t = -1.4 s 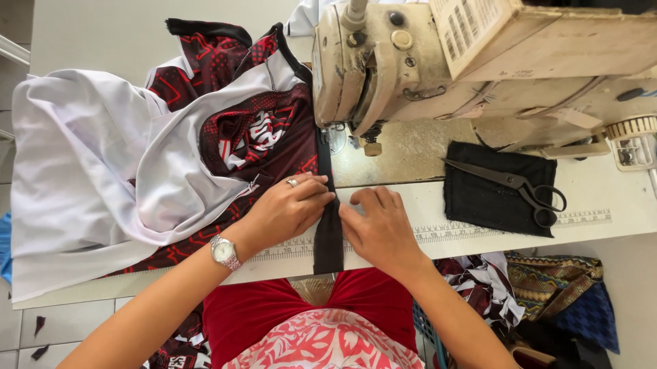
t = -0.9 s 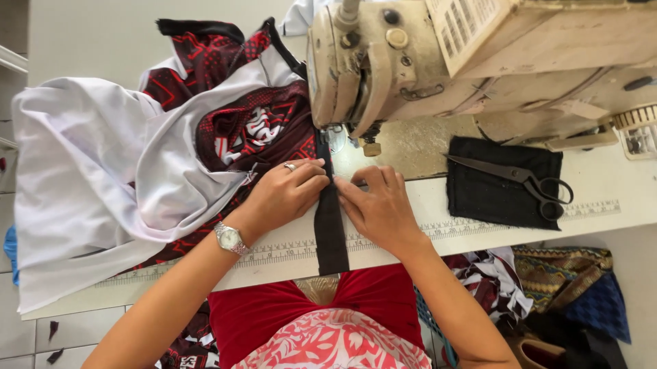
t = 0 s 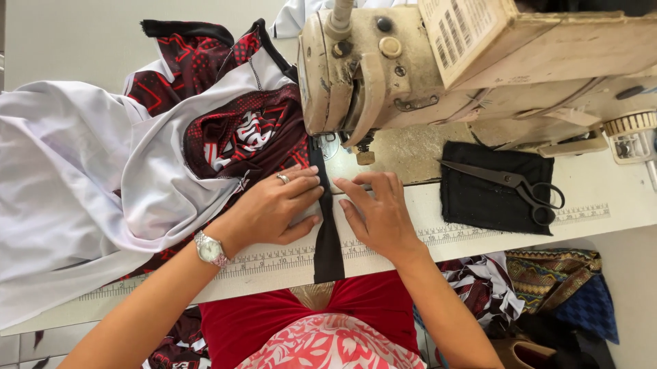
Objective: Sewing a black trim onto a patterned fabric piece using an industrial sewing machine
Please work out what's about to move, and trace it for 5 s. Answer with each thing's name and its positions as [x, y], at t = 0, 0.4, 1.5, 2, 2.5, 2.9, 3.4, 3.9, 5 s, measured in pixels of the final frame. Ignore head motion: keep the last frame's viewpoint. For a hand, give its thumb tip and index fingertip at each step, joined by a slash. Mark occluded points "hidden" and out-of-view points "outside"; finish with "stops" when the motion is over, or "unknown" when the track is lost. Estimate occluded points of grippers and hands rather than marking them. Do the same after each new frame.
red, black and white patterned jersey fabric: [159, 171] [157, 153] [148, 146] [141, 145] stops
black trim strip: [327, 234] [326, 228] [325, 230] [327, 234] [330, 240] [332, 246] [332, 246] [388, 291] [389, 293]
black scissors: [511, 181] [511, 181] [511, 181] [509, 187] [434, 179] [411, 173] [520, 201] [523, 188] [508, 181]
left hand: [321, 218]/[325, 193] [310, 187]/[313, 170] [244, 71]/[230, 47] [321, 197]/[335, 195] [329, 198]/[333, 197] [327, 206]/[332, 205] [325, 207]/[332, 202] [409, 332]/[427, 334] [306, 142]/[305, 118]
right hand: [344, 202]/[334, 184] [347, 200]/[340, 185] [362, 200]/[355, 188] [467, 176]/[469, 152] [367, 172]/[367, 172] [340, 165]/[339, 163] [443, 170]/[453, 170] [460, 171]/[459, 156] unknown

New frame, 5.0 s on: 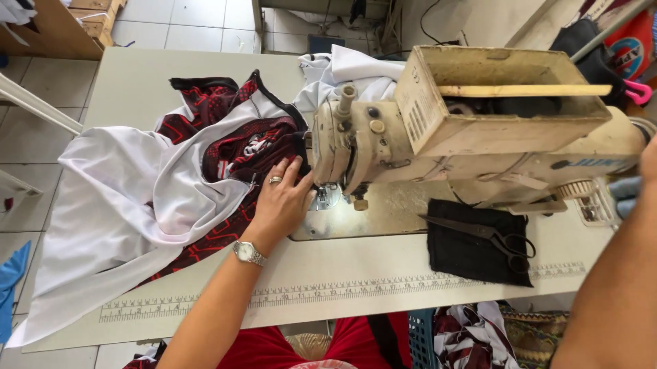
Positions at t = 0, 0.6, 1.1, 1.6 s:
red, black and white patterned jersey fabric: [182, 184] [181, 185] [164, 186] [165, 187]
left hand: [314, 191]/[315, 173] [308, 180]/[296, 151] [282, 173]/[268, 156] [292, 190]/[290, 188]

